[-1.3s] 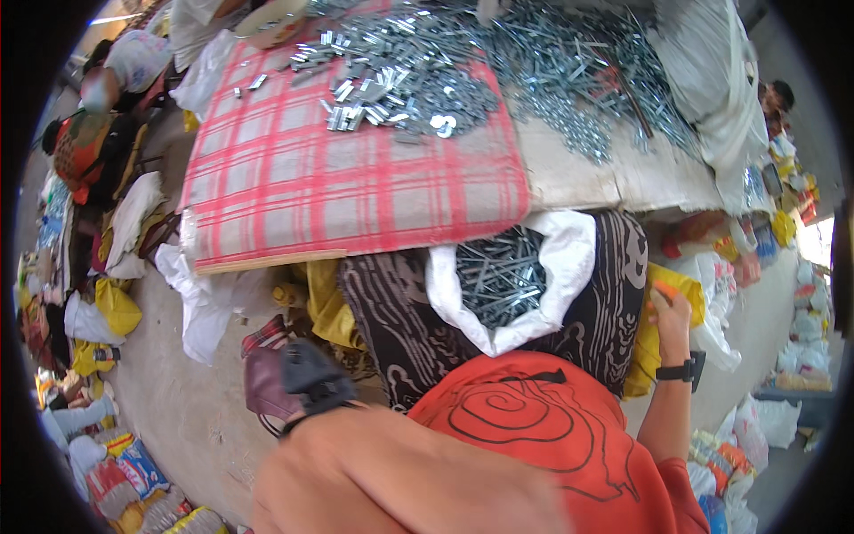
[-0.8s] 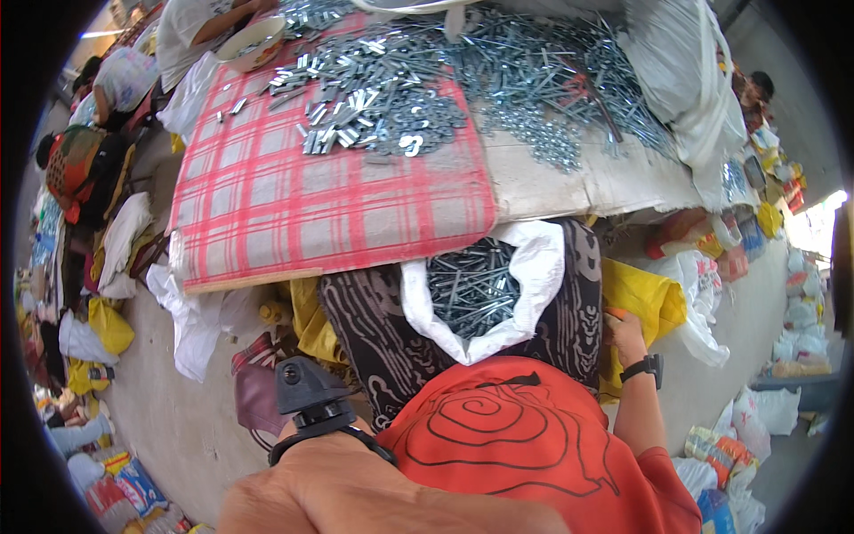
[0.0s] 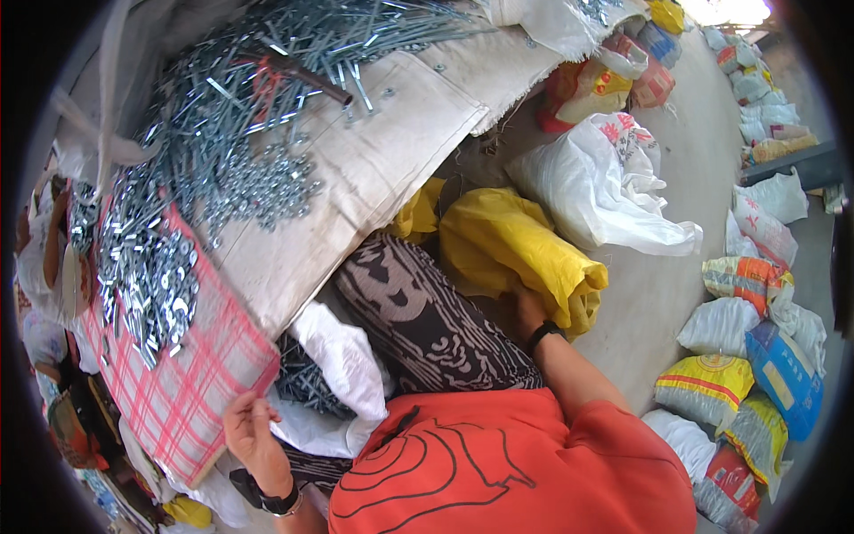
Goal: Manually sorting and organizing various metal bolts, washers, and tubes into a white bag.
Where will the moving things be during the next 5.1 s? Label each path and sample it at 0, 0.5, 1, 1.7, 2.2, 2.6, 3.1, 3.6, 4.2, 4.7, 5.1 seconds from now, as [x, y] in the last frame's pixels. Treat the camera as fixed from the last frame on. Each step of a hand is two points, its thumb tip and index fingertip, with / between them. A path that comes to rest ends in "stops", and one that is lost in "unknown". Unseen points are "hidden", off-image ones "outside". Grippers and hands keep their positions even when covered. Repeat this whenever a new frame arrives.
yellow woven sack: [518, 254] [517, 201] [494, 199] [495, 193] [450, 166] [461, 161] [488, 200] [514, 225] [406, 292] hidden hidden
left hand: [258, 406]/[252, 395] [223, 357]/[221, 339] [228, 368]/[223, 346] [227, 360]/[223, 337] [230, 368]/[226, 348] [222, 369]/[220, 355] [225, 354]/[222, 337] [231, 342]/[228, 322] [248, 356]/[228, 335] [244, 422]/[217, 387] [250, 436]/[226, 399]
right hand: [510, 278]/[505, 282] [506, 268]/[510, 255] [498, 258]/[505, 245] [508, 233]/[513, 225] [500, 240]/[509, 231] [521, 281]/[510, 272] [502, 274]/[518, 254] [496, 277]/[496, 275] [475, 282]/[473, 274] unknown

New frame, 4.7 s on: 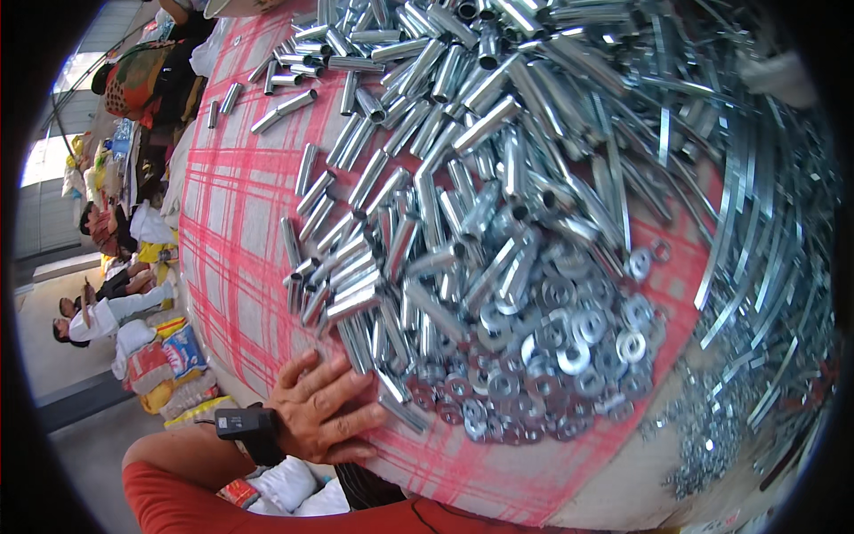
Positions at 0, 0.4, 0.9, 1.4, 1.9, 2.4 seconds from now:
left hand: [370, 454]/[382, 411] [360, 462]/[376, 422] [342, 447]/[348, 408] [312, 459]/[323, 428] [366, 441]/[385, 410] [403, 431]/[425, 399]

